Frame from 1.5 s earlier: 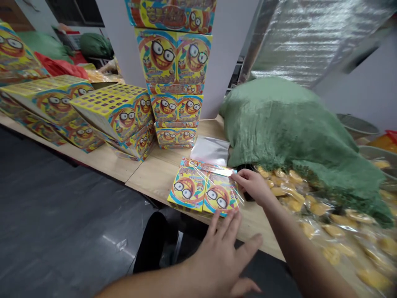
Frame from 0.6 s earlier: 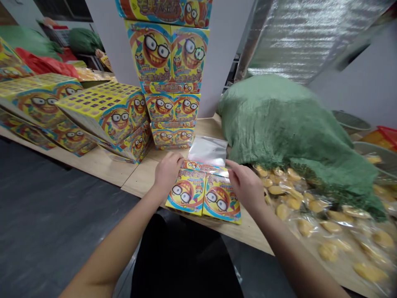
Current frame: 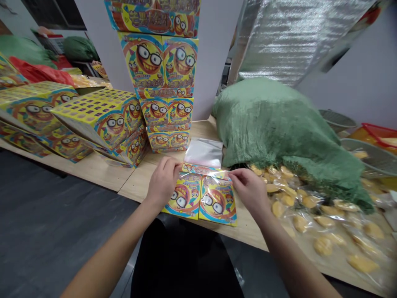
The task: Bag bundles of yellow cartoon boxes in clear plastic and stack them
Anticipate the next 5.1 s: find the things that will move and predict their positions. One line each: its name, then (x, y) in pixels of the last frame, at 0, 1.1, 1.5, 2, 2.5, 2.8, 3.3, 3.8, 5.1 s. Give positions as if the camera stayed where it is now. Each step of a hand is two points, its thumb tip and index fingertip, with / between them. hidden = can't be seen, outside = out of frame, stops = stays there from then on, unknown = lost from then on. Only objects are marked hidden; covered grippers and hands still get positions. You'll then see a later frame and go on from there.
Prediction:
yellow cartoon box bundle: (200, 195) (200, 195) (200, 195) (200, 195) (200, 195) (200, 195) (200, 195) (197, 194) (194, 179)
clear plastic bag: (202, 193) (201, 197) (200, 196) (199, 196) (200, 196) (200, 196) (200, 196) (197, 198) (193, 183)
left hand: (178, 165)/(178, 168) (179, 160)/(176, 166) (178, 161)/(176, 166) (177, 161)/(176, 165) (197, 187)/(195, 167) (185, 191)/(184, 167) (169, 232)/(152, 191) (178, 193)/(157, 167) (169, 137)/(175, 132)
right hand: (231, 175)/(231, 177) (228, 172)/(230, 178) (228, 172)/(229, 177) (227, 173)/(230, 176) (207, 193)/(207, 171) (243, 189)/(237, 174) (240, 223)/(241, 189) (222, 189)/(221, 172) (177, 137)/(170, 130)

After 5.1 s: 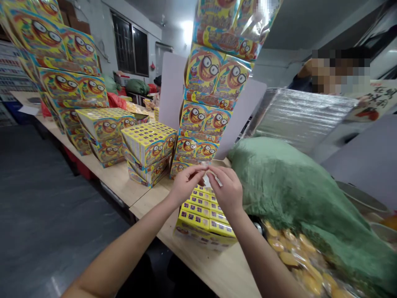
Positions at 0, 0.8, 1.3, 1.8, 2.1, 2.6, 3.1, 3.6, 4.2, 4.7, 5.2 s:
yellow cartoon box bundle: (206, 215) (206, 215) (206, 215) (206, 215) (206, 215) (206, 215) (213, 241) (210, 245) (218, 225) stops
clear plastic bag: (206, 220) (206, 220) (206, 220) (206, 220) (206, 220) (206, 220) (215, 241) (212, 244) (218, 226) stops
clear plastic bag: (205, 180) (208, 187) (217, 189) (210, 240) (204, 246) (217, 212) (222, 216) (223, 237) (226, 223) (226, 228) (223, 229)
left hand: (205, 172)/(208, 169) (208, 184)/(213, 186) (206, 185)/(210, 188) (191, 231)/(196, 231) (184, 240)/(192, 242) (200, 180)/(202, 185) (219, 199)/(217, 194) (228, 205)/(226, 207) (202, 227)/(203, 225) (206, 244)/(212, 243) (202, 227)/(202, 228)
right hand: (211, 174)/(206, 167) (213, 181)/(210, 187) (239, 180)/(237, 182) unknown

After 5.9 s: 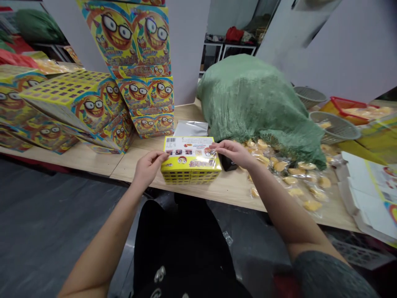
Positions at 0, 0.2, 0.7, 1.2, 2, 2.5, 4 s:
yellow cartoon box bundle: (190, 160) (190, 160) (190, 160) (190, 160) (190, 160) (190, 160) (188, 150)
clear plastic bag: (190, 160) (190, 160) (190, 160) (190, 160) (190, 160) (190, 160) (188, 150)
clear plastic bag: (192, 156) (192, 155) (195, 153) (195, 152) (192, 150) (192, 150) (187, 148)
left hand: (166, 156)/(168, 157) (166, 155)/(168, 157) (171, 151)/(170, 153) (170, 150)/(170, 154) (170, 147)/(169, 151) (169, 148)/(169, 152) (174, 168)/(157, 152)
right hand: (216, 150)/(215, 152) (216, 148)/(215, 151) (217, 145)/(216, 149) (219, 142)/(219, 146) (214, 141)/(213, 144) (213, 141)/(212, 144) (208, 158)/(210, 141)

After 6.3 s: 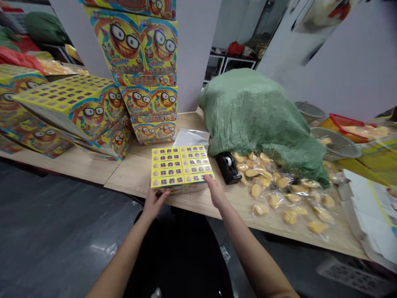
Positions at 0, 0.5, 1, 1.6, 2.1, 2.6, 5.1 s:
yellow cartoon box bundle: (181, 168) (180, 171) (179, 172) (181, 173) (180, 171) (180, 173) outside
yellow cartoon box bundle: (74, 106) (74, 106) (74, 106) (74, 106) (74, 106) (74, 106) (137, 183)
clear plastic bag: (181, 168) (180, 171) (179, 172) (180, 175) (178, 174) (179, 176) hidden
left hand: (169, 190)/(166, 184) (160, 184)/(153, 173) unknown
right hand: (204, 174)/(200, 167) (210, 170)/(204, 166) (207, 175)/(201, 170) (216, 172)/(200, 171) (206, 177)/(200, 173) (212, 177)/(204, 175) (142, 179)/(142, 152)

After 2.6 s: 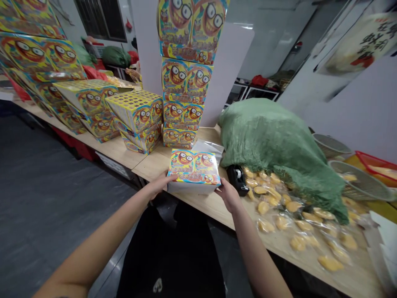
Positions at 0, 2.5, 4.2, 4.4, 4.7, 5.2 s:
yellow cartoon box bundle: (194, 171) (74, 64) stops
yellow cartoon box bundle: (135, 110) (165, 167) (194, 175) stops
clear plastic bag: hidden (194, 146) hidden (222, 138) (202, 159) (118, 221)
left hand: (179, 174)/(177, 170) (158, 190)/(161, 175) (206, 150)/(209, 147) unknown
right hand: (221, 178)/(214, 177) (169, 163)/(172, 146) unknown

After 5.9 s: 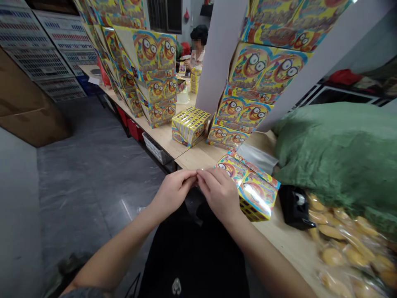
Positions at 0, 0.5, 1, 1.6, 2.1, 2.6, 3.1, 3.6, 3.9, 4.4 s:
clear plastic bag: (194, 203) (196, 201) (115, 210) (137, 205) (228, 208) (252, 188) (245, 181) stops
left hand: (198, 177)/(205, 175) (192, 178)/(196, 181) (58, 203)/(57, 204) (186, 210)/(194, 199) (229, 170)/(222, 167) (243, 152)/(236, 152) (240, 150)/(236, 147) (243, 155)/(239, 154) (243, 148)/(237, 151) (240, 148)/(232, 149)
right hand: (201, 176)/(196, 174) (205, 171)/(205, 173) (176, 170)/(176, 168) (194, 191)/(193, 186) (270, 199)/(266, 194) (286, 186)/(280, 185) (285, 181)/(288, 178) (287, 182)/(286, 179) (289, 181)/(284, 183) (281, 175)/(283, 176)

